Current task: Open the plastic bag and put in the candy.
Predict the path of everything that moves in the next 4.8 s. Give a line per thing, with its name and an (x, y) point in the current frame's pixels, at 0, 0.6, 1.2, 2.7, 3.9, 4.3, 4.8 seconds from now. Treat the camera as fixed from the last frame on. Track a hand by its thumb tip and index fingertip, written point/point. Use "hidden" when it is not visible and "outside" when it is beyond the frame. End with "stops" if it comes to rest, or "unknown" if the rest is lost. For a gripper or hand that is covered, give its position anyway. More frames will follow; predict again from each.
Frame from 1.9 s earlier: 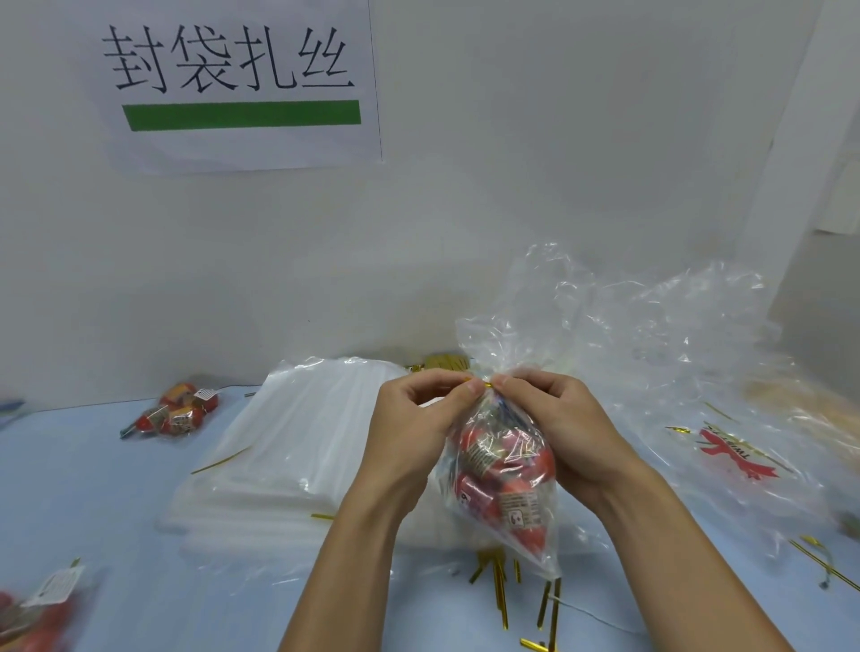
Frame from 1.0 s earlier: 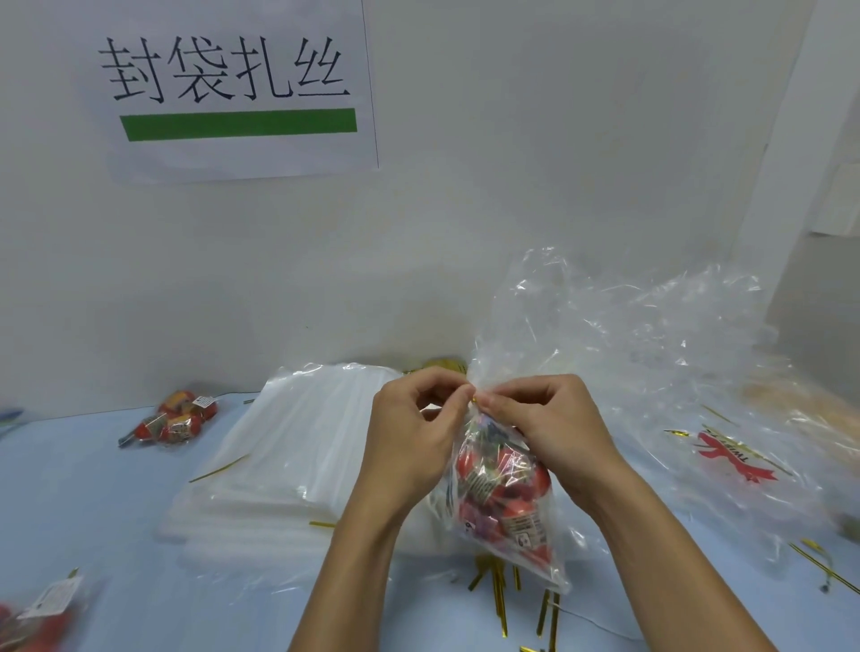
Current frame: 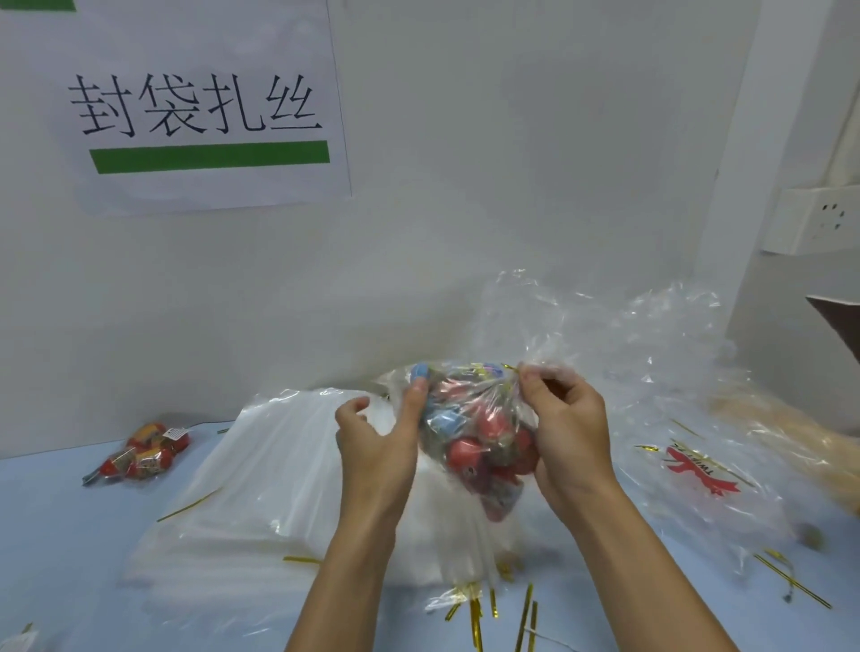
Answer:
filled clear bag of candy: (473, 428) (617, 200) hidden hidden hidden hidden hidden
clear plastic bag: hidden hidden (444, 488) (481, 381) (356, 387) (389, 438) (421, 435)
left hand: (420, 377)/(387, 391) (347, 382)/(390, 393) (449, 491)/(434, 442) (447, 421)/(456, 440) (260, 362)/(272, 358) (237, 404)/(251, 409) (422, 378)/(420, 386)
right hand: (515, 368)/(514, 373) (670, 232)/(574, 252) (496, 498)/(509, 470) (560, 320)/(559, 315) (480, 382)/(454, 410) (523, 381)/(513, 379) (405, 407)/(443, 418)

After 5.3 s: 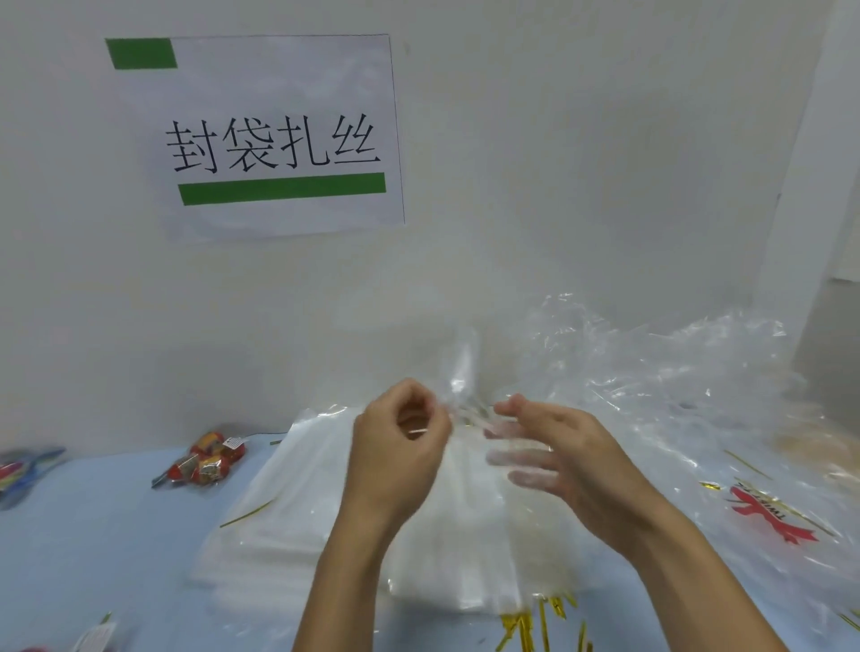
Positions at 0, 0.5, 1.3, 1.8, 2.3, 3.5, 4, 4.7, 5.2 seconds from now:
clear plastic bag: (464, 450) (513, 445) (360, 498) (353, 490) (364, 472) (453, 511) stops
small packet of red candy: (204, 461) (204, 461) (204, 461) (204, 461) (204, 461) (204, 461) (219, 454) (338, 493) (347, 525)
small packet of red candy: (87, 641) (87, 641) (87, 641) (87, 641) (87, 641) (87, 641) (87, 641) (87, 641) outside
left hand: (440, 404)/(437, 422) (436, 395)/(408, 373) (332, 461)/(332, 478) (365, 451)/(365, 452) (327, 496)/(350, 460) (333, 409)/(304, 394) (226, 459)/(215, 447) (292, 487)/(324, 499) (41, 630)/outside
right hand: (504, 402)/(485, 414) (535, 411)/(546, 387) (473, 462)/(472, 469) (469, 468)/(464, 422) (502, 456)/(491, 433) (448, 443)/(475, 362) (429, 450)/(429, 372) (356, 466)/(347, 468) (351, 496)/(370, 490)

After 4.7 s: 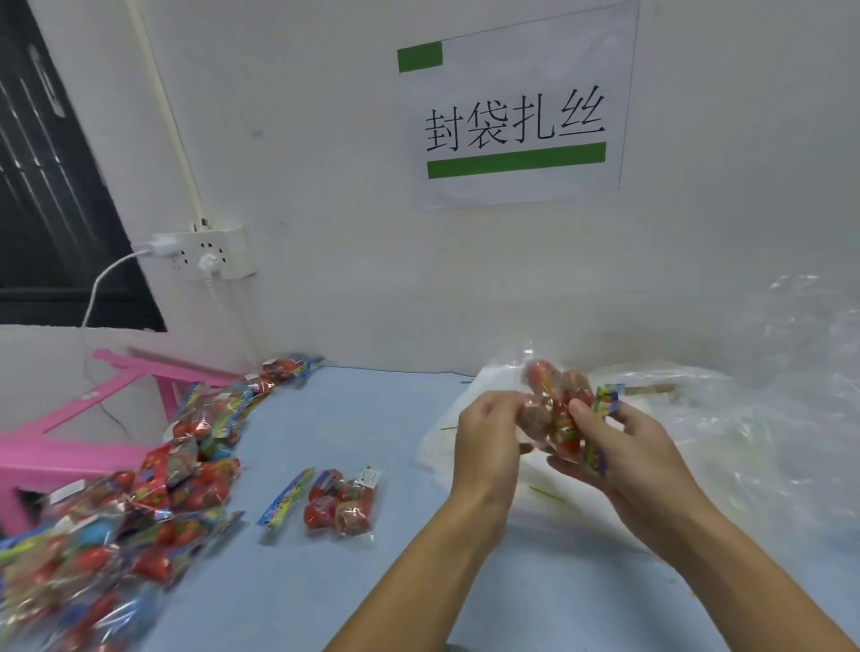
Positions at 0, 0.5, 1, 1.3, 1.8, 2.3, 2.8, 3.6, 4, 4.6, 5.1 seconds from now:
small packet of red candy: (562, 414) (556, 447) (578, 426) (608, 414) (663, 392) (604, 414) (630, 412) (608, 412) (617, 427) (624, 422) (607, 419)
small packet of red candy: (327, 504) (335, 503) (449, 352) (592, 382) (619, 413) (618, 441) (638, 426) (635, 418) (644, 422) (648, 407) (627, 406)
left hand: (522, 403)/(553, 415) (339, 461)/(300, 494) (466, 360)/(443, 359) (612, 377)/(600, 396) (587, 360)/(628, 368) (610, 388)/(571, 365) (600, 362)/(594, 394) (595, 364)/(586, 370) (584, 367)/(591, 370) (605, 386)/(602, 386) (575, 364)/(578, 404)
right hand: (570, 400)/(558, 402) (559, 425)/(570, 427) (587, 410)/(601, 411) (605, 385)/(603, 400) (629, 384)/(632, 388) (617, 409)/(609, 393) (630, 376)/(621, 395) (599, 393)/(596, 405) (605, 386)/(601, 429) (613, 390)/(603, 410) (577, 417)/(577, 433)

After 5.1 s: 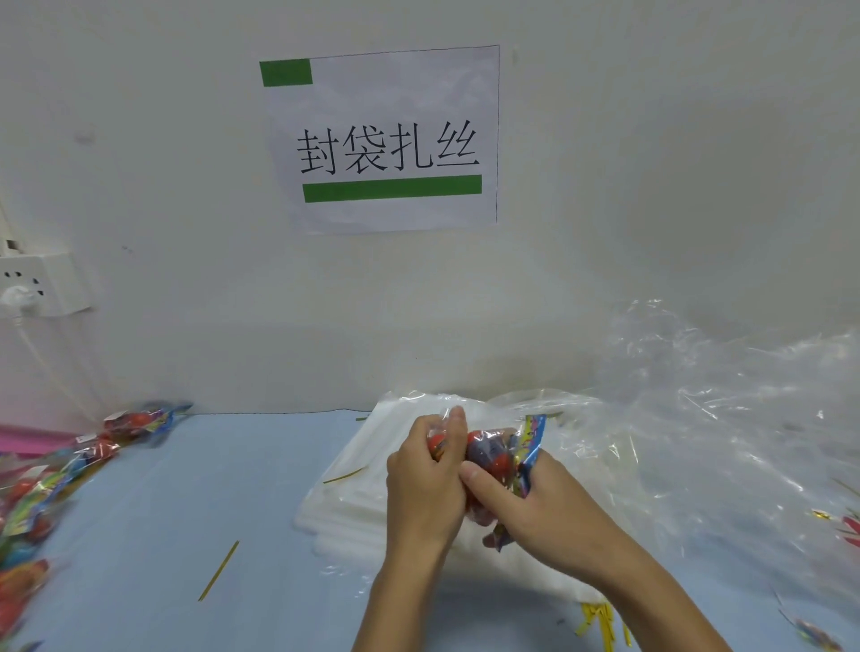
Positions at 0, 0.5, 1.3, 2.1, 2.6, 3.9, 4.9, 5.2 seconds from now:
clear plastic bag: (605, 450) (605, 450) (555, 503) (541, 395) (527, 388) (559, 412) (553, 400) (570, 403)
small packet of red candy: (484, 464) (598, 398) (552, 457) (556, 409) (545, 428) (532, 393) (501, 419) (503, 418)
small packet of red candy: (500, 450) (639, 389) (561, 471) (587, 414) (563, 435) (559, 416) (520, 446) (527, 452)
left hand: (456, 402)/(463, 443) (491, 430)/(508, 419) (486, 444)/(483, 401) (538, 480)/(555, 455) (535, 411)/(499, 359) (505, 402)/(495, 407) (475, 383)/(399, 381) (529, 411)/(549, 400)
right hand: (458, 461)/(458, 480) (609, 398)/(604, 373) (554, 498)/(542, 439) (550, 408)/(580, 409) (503, 435)/(538, 406) (521, 426)/(545, 401) (498, 451)/(501, 391) (496, 454)/(513, 400)

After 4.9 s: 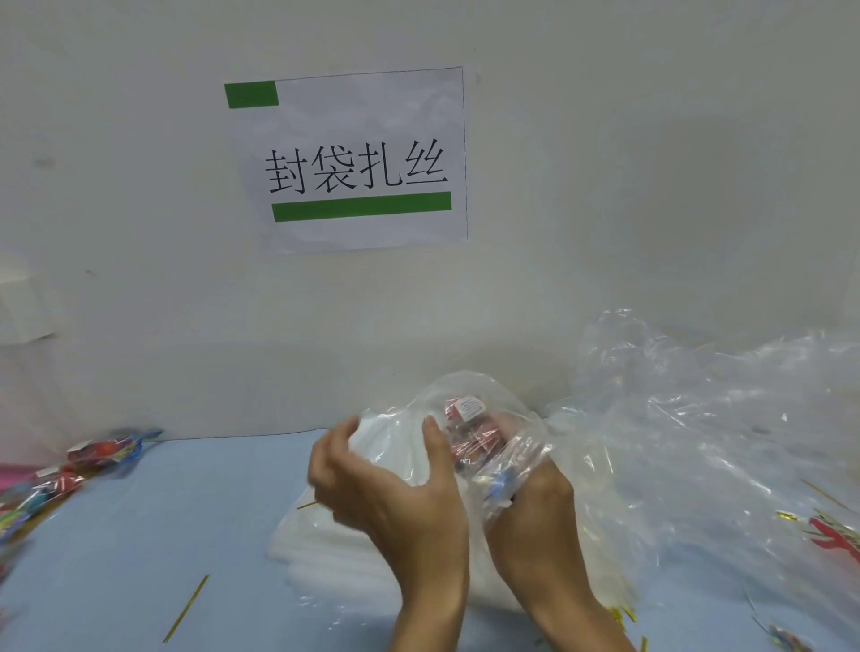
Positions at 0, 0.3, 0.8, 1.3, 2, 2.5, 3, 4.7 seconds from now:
clear plastic bag: (484, 437) (508, 435) (506, 432) (542, 440) (553, 462) (516, 461) (543, 479) (543, 476)
small packet of red candy: (473, 437) (476, 435) (505, 425) (535, 406) (527, 419) (491, 430) (521, 450) (529, 449)
small packet of red candy: (493, 464) (501, 469) (529, 450) (559, 436) (559, 435) (515, 452) (544, 460) (560, 443)
left hand: (442, 403)/(367, 403) (499, 428)/(517, 417) (465, 430)/(461, 432) (486, 444)/(498, 435) (502, 444)/(516, 450) (462, 440)/(477, 479) (472, 447)/(461, 511) (424, 464)/(434, 446)
right hand: (471, 469)/(472, 408) (470, 472)/(486, 416) (494, 451)/(504, 424) (520, 435)/(526, 435) (525, 437)/(533, 434) (479, 464)/(488, 469) (521, 471)/(521, 473) (579, 483)/(564, 457)

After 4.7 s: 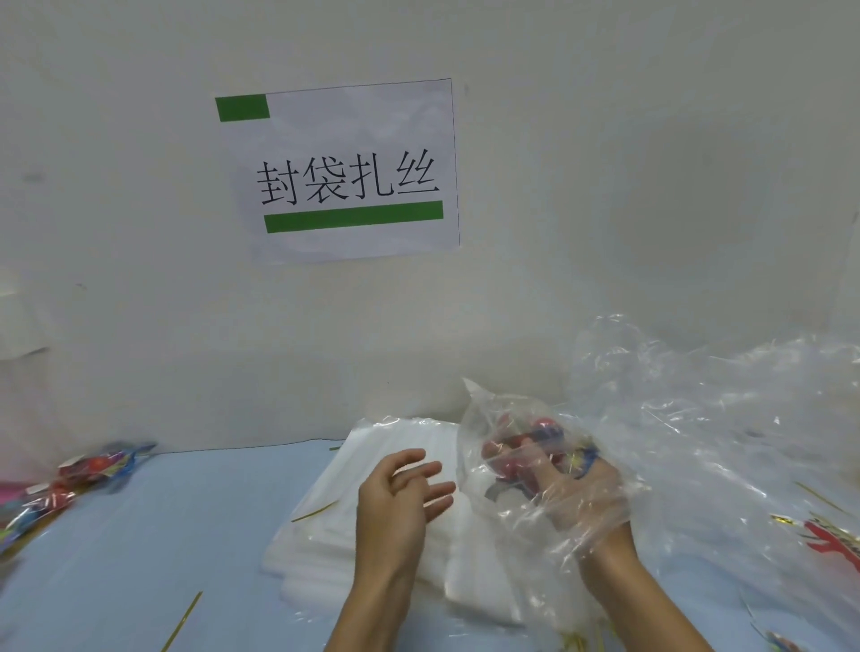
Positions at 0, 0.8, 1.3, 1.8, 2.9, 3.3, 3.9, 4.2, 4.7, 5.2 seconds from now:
clear plastic bag: (537, 484) (511, 485) (520, 507) (479, 508) (514, 440) (531, 516) stops
small packet of red candy: (524, 457) (505, 451) (501, 468) (499, 477) (496, 465) (528, 508) stops
small packet of red candy: (555, 450) (538, 446) (532, 452) (484, 507) (508, 460) (557, 534) stops
small packet of red candy: hidden hidden hidden hidden hidden hidden outside (164, 516) (199, 522) (336, 395)
left hand: (419, 474)/(429, 456) (438, 483)/(451, 467) (525, 474)/(532, 439) (442, 422)/(456, 421) (459, 330)/(475, 338) (296, 465)/(301, 460) (22, 559)/(19, 529) (170, 520)/(174, 481) (213, 533)/(177, 501) (354, 398)/(332, 389)
right hand: (575, 490)/(560, 464) (504, 495)/(509, 495) (487, 484)/(476, 488) (483, 492)/(492, 493) (568, 395)/(594, 333) (515, 378)/(499, 336) (358, 547)/(331, 513) (355, 550)/(325, 517) (353, 539)/(324, 512) (413, 469)/(399, 451)

